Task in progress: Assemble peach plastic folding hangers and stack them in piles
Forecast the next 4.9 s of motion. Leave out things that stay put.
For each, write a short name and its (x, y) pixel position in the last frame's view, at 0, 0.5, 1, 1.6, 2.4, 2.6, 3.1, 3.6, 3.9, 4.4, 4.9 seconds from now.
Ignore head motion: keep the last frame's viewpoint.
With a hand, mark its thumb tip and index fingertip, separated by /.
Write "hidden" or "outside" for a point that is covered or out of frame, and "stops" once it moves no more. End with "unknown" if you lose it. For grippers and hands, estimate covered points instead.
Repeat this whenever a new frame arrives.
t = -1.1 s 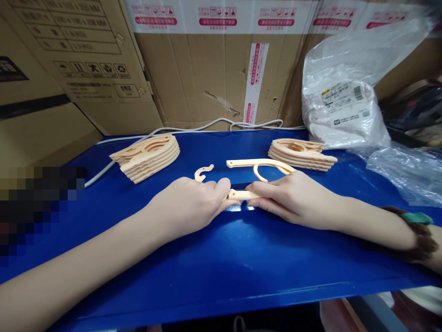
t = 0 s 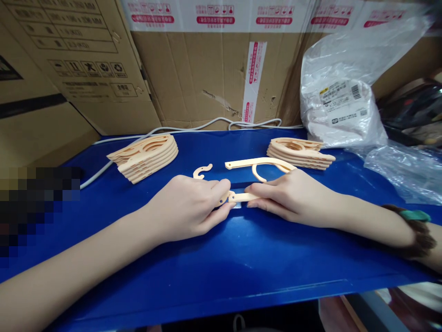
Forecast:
peach plastic folding hanger body: (275, 169) (274, 170) (273, 170) (263, 166) (264, 176) (266, 182) (269, 183) (271, 181) stops
small peach hooked hanger piece: (204, 179) (203, 180) (203, 180) (203, 176) (203, 177) (201, 177) (198, 176) (227, 172) (241, 189) (245, 194) (241, 199)
left hand: (229, 201)/(215, 207) (228, 202)/(215, 210) (227, 206)/(212, 214) (228, 192)/(208, 199) (224, 202)/(211, 208) (215, 219)/(211, 221) (211, 209)/(225, 211) (215, 194)/(235, 191) (216, 193)/(233, 189) (212, 190)/(234, 186) (211, 189)/(232, 189)
right hand: (251, 204)/(252, 202) (250, 205)/(250, 203) (251, 207)/(246, 204) (255, 184)/(253, 178) (255, 180)/(253, 179) (254, 180)/(251, 180) (261, 174)/(251, 176) (267, 171)/(261, 173) stops

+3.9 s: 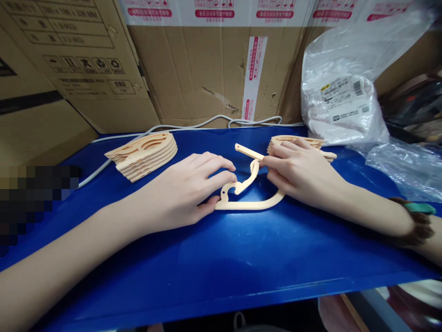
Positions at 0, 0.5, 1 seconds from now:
small peach hooked hanger piece: (241, 186) (245, 192) (241, 197)

